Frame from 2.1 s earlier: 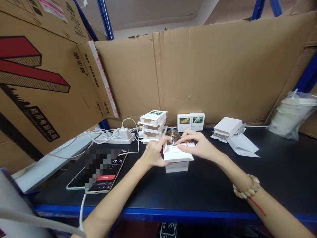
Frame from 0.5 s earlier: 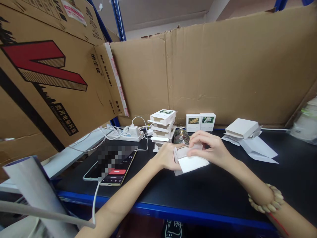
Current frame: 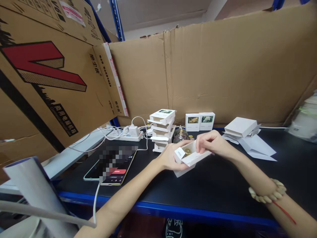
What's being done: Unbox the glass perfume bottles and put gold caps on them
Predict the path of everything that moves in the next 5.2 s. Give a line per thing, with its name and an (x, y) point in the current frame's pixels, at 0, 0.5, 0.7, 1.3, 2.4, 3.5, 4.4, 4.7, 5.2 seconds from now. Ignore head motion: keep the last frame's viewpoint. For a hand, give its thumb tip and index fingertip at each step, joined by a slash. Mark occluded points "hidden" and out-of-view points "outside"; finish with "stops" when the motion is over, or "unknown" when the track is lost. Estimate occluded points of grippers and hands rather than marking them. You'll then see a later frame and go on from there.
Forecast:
white perfume box: (188, 161) (191, 164) (190, 167) (187, 173) (175, 174) (175, 175) (162, 173) (149, 164) (148, 164)
gold bottle cap: (187, 151) (190, 153) (190, 155) (192, 159) (191, 162) (206, 145) (206, 148) (205, 149) (203, 149)
left hand: (189, 166)/(192, 146) (191, 178)/(194, 148) (192, 175)/(193, 150) (194, 179)/(192, 150) (192, 176)/(188, 152) (192, 178)/(185, 160) (174, 179)/(172, 160) (161, 179)/(163, 159) (190, 158)/(178, 156)
right hand: (193, 145)/(201, 155) (191, 153)/(193, 151) (192, 151)/(192, 151) (192, 161)/(188, 159) (189, 170)/(186, 171) (204, 150)/(204, 148) (205, 155)/(204, 152) (204, 155)/(203, 151) (201, 160)/(194, 154)

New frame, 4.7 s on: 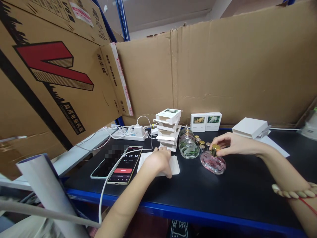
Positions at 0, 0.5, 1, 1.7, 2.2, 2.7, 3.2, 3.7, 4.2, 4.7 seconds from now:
pink glass perfume bottle: (213, 163) (210, 163) (198, 162) (196, 162) (196, 162) (197, 161) (197, 162) (197, 161) (197, 161) (194, 162)
gold bottle cap: (214, 150) (212, 150) (198, 150) (196, 147) stops
left hand: (168, 180)/(169, 159) (199, 159)/(185, 156) (198, 162)/(184, 156) (199, 160)/(186, 158) (197, 159)/(186, 159) (197, 159)/(187, 159) (198, 160)/(187, 158) (198, 159)/(186, 159) (197, 159)/(187, 158) (197, 161)/(183, 157)
right hand: (214, 156)/(212, 152) (211, 161)/(202, 155) (199, 161)/(195, 151) (195, 153)/(195, 153) (195, 152)/(194, 154) (196, 155)/(192, 150) (195, 156)/(194, 146) (194, 154)/(193, 146) (195, 152)/(191, 146) (194, 151)/(189, 145)

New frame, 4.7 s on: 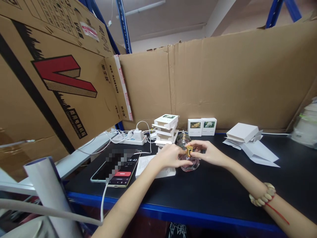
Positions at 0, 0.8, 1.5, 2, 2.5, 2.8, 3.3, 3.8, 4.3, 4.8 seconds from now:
gold bottle cap: (189, 151) (189, 149) (189, 149) (189, 148) (188, 149) (187, 149) (187, 148) (196, 136) (211, 138) (209, 140)
left hand: (192, 163)/(180, 160) (190, 163)/(178, 160) (191, 163)/(179, 159) (190, 162)/(180, 159) (189, 162)/(179, 159) (189, 163)/(180, 158) (188, 154)/(178, 153) (190, 154)/(178, 157) (188, 152)/(178, 157) (188, 152)/(176, 158)
right hand: (189, 154)/(185, 149) (187, 156)/(183, 148) (187, 156)/(183, 146) (187, 154)/(185, 147) (187, 154)/(182, 146) (187, 154)/(183, 145) (187, 154)/(184, 145) (194, 137)/(192, 132) (205, 138)/(207, 135) (206, 141)/(206, 138)

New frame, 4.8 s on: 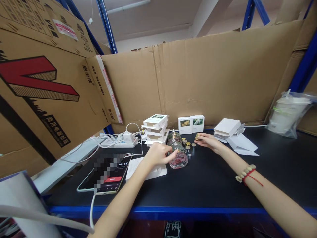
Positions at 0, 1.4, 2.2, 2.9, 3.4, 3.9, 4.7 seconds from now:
gold bottle cap: (197, 137) (188, 139) (196, 135) (194, 142) (192, 143) (192, 143) hidden
left hand: (176, 151)/(166, 157) (178, 151)/(167, 157) (202, 185)/(187, 182) (200, 182)/(193, 179) (203, 184)/(202, 178) (202, 179)/(195, 163) (202, 180)/(194, 170)
right hand: (195, 138)/(195, 135) (187, 140)/(186, 136) (194, 139)/(191, 134) (193, 143)/(188, 142) (193, 137)/(190, 136) (193, 137)/(190, 137) (190, 138)/(189, 140)

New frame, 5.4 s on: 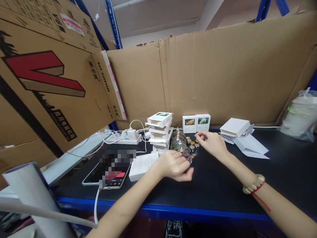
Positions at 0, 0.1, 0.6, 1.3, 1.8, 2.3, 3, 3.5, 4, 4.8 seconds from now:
white perfume box: (146, 166) (146, 166) (146, 166) (147, 166) (149, 167) (161, 152) (169, 157) (170, 159) (168, 150) (161, 155)
white cardboard box insert: hidden hidden hidden hidden hidden hidden (178, 151) (176, 152) (188, 143) (239, 115)
left hand: (191, 168)/(182, 169) (180, 153)/(173, 157) (161, 153)/(158, 154) (161, 155)/(161, 155) (162, 152)/(161, 153) (163, 134)/(162, 139) (167, 139)/(165, 148) (182, 155)/(173, 149) (182, 155)/(174, 136) (165, 144)/(166, 149)
right hand: (197, 136)/(195, 139) (197, 136)/(196, 139) (195, 138)/(193, 141) (194, 137)/(193, 140) (194, 137)/(193, 140) (184, 139)/(183, 142) (183, 151)/(182, 152) (182, 148)/(184, 152) (196, 137)/(194, 142) (245, 122)/(254, 121)

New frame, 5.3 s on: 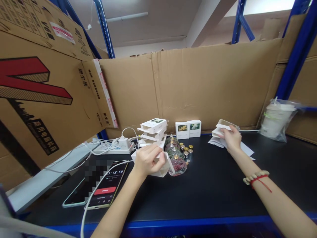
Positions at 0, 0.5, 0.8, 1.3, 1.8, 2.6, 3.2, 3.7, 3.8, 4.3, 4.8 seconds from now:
white perfume box: (157, 164) (154, 157) (163, 160) (173, 155) (183, 139) (183, 139) (182, 140) (183, 143) (183, 141) (158, 120) (159, 121)
left hand: (160, 151)/(161, 158) (151, 144)/(153, 154) (164, 154)/(162, 156) (174, 173)/(165, 156) (162, 144)/(163, 139) (166, 144)/(164, 137) (166, 144)/(157, 145) (175, 153)/(165, 141) (172, 149)/(163, 141) (144, 125)/(151, 118) (147, 129)/(152, 117)
right hand: (221, 128)/(225, 125) (200, 132)/(198, 130) (179, 165)/(174, 150) (179, 161)/(177, 151) (194, 139)/(195, 143) (193, 140)/(194, 142) (193, 141)/(195, 141) (197, 136)/(197, 137) (201, 132)/(198, 133) (204, 130)/(201, 131) (203, 129)/(201, 130)

